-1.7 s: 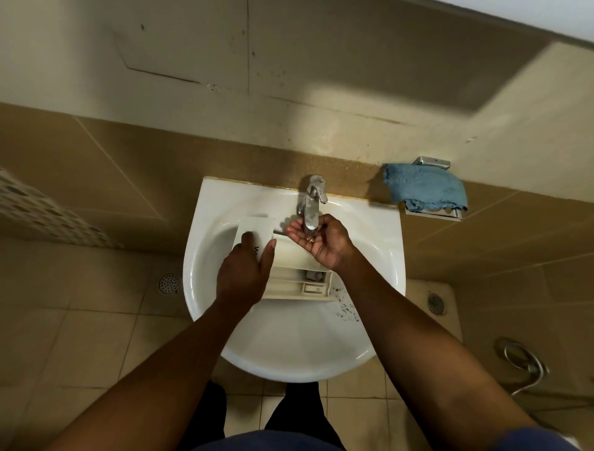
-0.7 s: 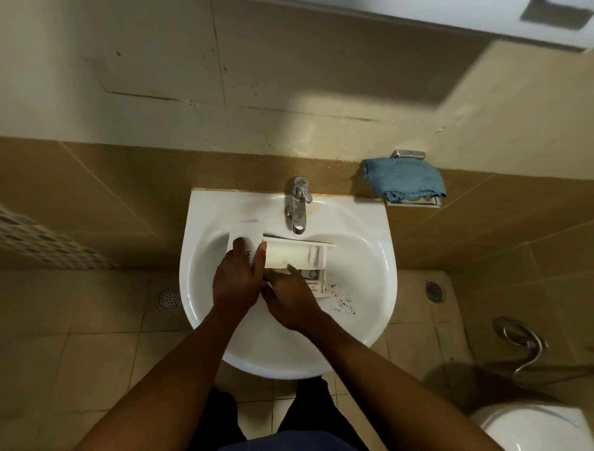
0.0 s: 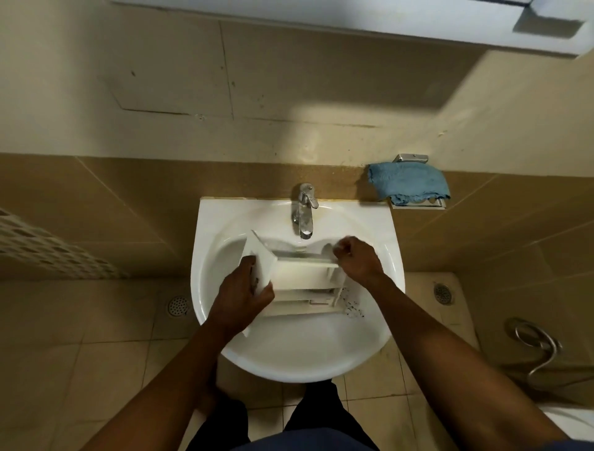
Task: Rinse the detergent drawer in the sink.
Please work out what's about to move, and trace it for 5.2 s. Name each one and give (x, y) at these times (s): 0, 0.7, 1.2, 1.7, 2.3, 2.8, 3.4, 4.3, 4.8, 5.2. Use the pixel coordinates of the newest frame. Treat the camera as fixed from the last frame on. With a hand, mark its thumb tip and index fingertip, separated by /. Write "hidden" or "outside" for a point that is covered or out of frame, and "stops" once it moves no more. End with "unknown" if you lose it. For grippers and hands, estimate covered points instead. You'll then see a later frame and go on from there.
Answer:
white plastic detergent drawer: (290, 284) (297, 279) (296, 275) (276, 274) (273, 271) (269, 272) (274, 270) (270, 273) stops
left hand: (274, 283)/(258, 264) (262, 318)/(262, 284) (278, 269)/(261, 247) (269, 242)/(253, 248) (268, 238)/(248, 247) (267, 237)/(245, 245) (268, 237)/(245, 244) (269, 238)/(246, 245) (269, 238)/(246, 244) (269, 237)/(243, 241)
right hand: (334, 247)/(338, 251) (356, 248)/(345, 254) (346, 229)/(339, 244) (314, 232)/(300, 238) (306, 222)/(287, 221) (284, 265)/(274, 269) (316, 262)/(318, 251) (304, 278)/(316, 255) (317, 243)/(309, 243) (304, 248)/(287, 250)

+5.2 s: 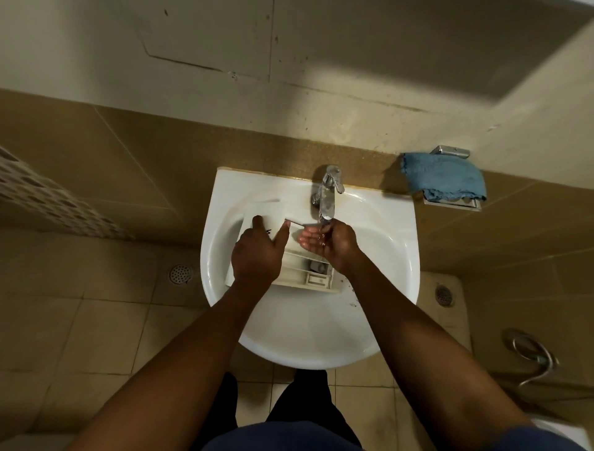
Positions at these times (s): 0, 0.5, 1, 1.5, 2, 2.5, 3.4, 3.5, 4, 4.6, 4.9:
white plastic detergent drawer: (285, 256) (289, 252) (293, 255) (292, 256) (295, 254) (302, 261) (314, 264) (315, 262) (307, 285) (303, 267) (305, 270)
left hand: (291, 218)/(259, 218) (290, 220)/(262, 223) (289, 227)/(266, 227) (289, 226)/(265, 226) (291, 226)/(266, 225) (291, 236)/(274, 238) (282, 301)/(274, 260) (285, 291)/(274, 251) (279, 249)/(269, 256) (257, 239)/(257, 250) (260, 240)/(259, 248)
right hand: (321, 234)/(304, 233) (322, 283)/(305, 268) (328, 269)/(315, 269) (327, 233)/(311, 226) (309, 305)/(307, 277) (346, 278)/(340, 290) (370, 238)/(359, 245) (366, 239)/(361, 243) (355, 190)/(346, 196) (336, 195)/(337, 196) (380, 224)/(376, 231)

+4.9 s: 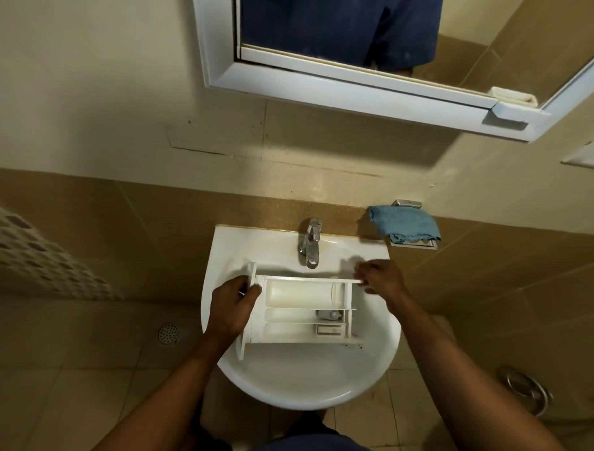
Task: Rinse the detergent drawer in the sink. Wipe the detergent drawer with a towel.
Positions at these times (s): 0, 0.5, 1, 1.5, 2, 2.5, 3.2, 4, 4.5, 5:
white plastic detergent drawer: (297, 310) (312, 304) (316, 302) (313, 303) (319, 304) (320, 305) (323, 308) (333, 310) stops
small blue towel: (405, 223) (405, 223) (405, 223) (405, 223) (405, 223) (405, 223) (405, 223) (394, 211) (364, 214) (344, 228)
left hand: (257, 285)/(255, 292) (272, 300)/(268, 279) (270, 331)/(266, 296) (269, 335)/(263, 301) (279, 301)/(270, 282) (283, 282)/(280, 292) (289, 277)/(276, 280) (311, 245)/(314, 238) (366, 237)/(368, 202) (349, 222)/(350, 224)
right hand: (358, 265)/(355, 271) (364, 287)/(359, 290) (364, 305)/(369, 309) (365, 303)/(366, 306) (371, 284)/(366, 282) (358, 283)/(352, 286) (339, 295)/(333, 282) (402, 206)/(403, 209) (384, 208)/(375, 206) (366, 211)/(359, 210)

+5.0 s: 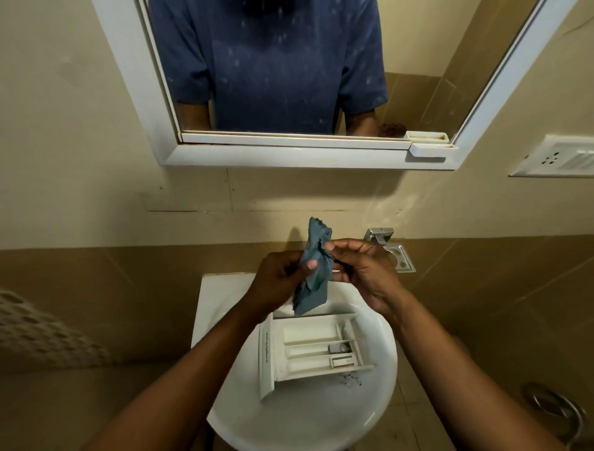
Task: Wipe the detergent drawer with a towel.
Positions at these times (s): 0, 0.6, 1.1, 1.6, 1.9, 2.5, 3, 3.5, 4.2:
white plastic detergent drawer: (312, 349) (312, 349) (304, 349) (309, 349) (309, 348) (300, 346) (301, 348) (295, 344) (298, 342)
small blue towel: (314, 266) (323, 313) (305, 315) (290, 326) (294, 328) (286, 337) (303, 337) (309, 331) (268, 327)
left hand: (314, 260)/(318, 261) (313, 298)/(309, 286) (264, 323)/(254, 331) (278, 341)/(262, 339) (279, 335)/(273, 347) (266, 343)/(266, 338) (267, 344)/(267, 340) (261, 343)/(263, 335) (259, 340)/(264, 333)
right hand: (329, 248)/(324, 248) (329, 301)/(317, 296) (313, 315)/(319, 309) (291, 325)/(295, 314) (297, 332)/(301, 317) (291, 341)/(284, 337) (306, 339)/(304, 333) (316, 328)/(313, 323) (264, 325)/(267, 313)

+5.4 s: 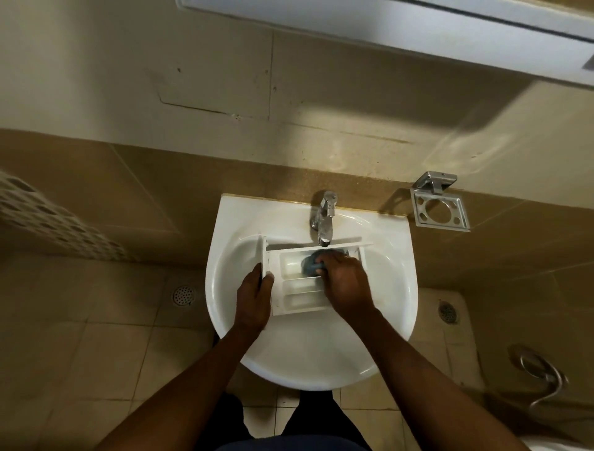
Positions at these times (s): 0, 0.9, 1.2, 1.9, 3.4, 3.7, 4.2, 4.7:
small blue towel: (317, 262) (285, 296) (294, 288) (287, 267) (309, 285) (316, 290) (304, 290) (307, 325)
left hand: (269, 274)/(275, 262) (269, 266)/(277, 261) (271, 267)/(281, 267) (268, 268)/(276, 263) (273, 268)/(280, 271) stops
right hand: (322, 270)/(317, 264) (288, 314)/(277, 308) (296, 275)/(296, 265) (291, 272)/(287, 257) (318, 296)/(311, 291) (323, 291)/(316, 289) (312, 278)/(309, 273) (303, 326)/(299, 316)

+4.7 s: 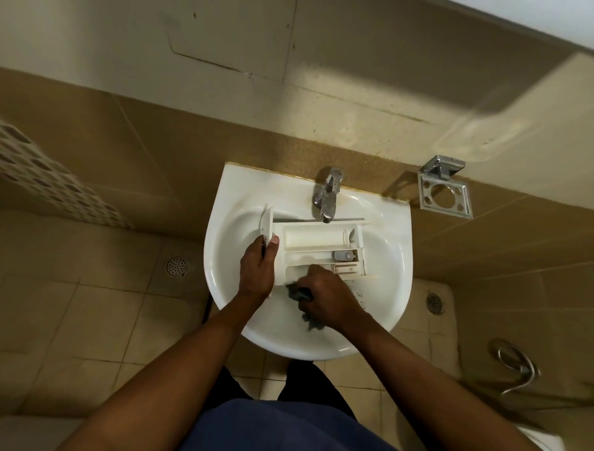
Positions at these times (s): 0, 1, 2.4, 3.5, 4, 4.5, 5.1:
small blue towel: (303, 298) (293, 286) (327, 273) (363, 262) (371, 268) (334, 266) (348, 259)
right hand: (298, 298)/(295, 289) (291, 294)/(297, 289) (326, 286)/(328, 279) (363, 265)/(372, 255) (373, 266)/(379, 260) (334, 281)/(330, 266) (343, 271)/(345, 258)

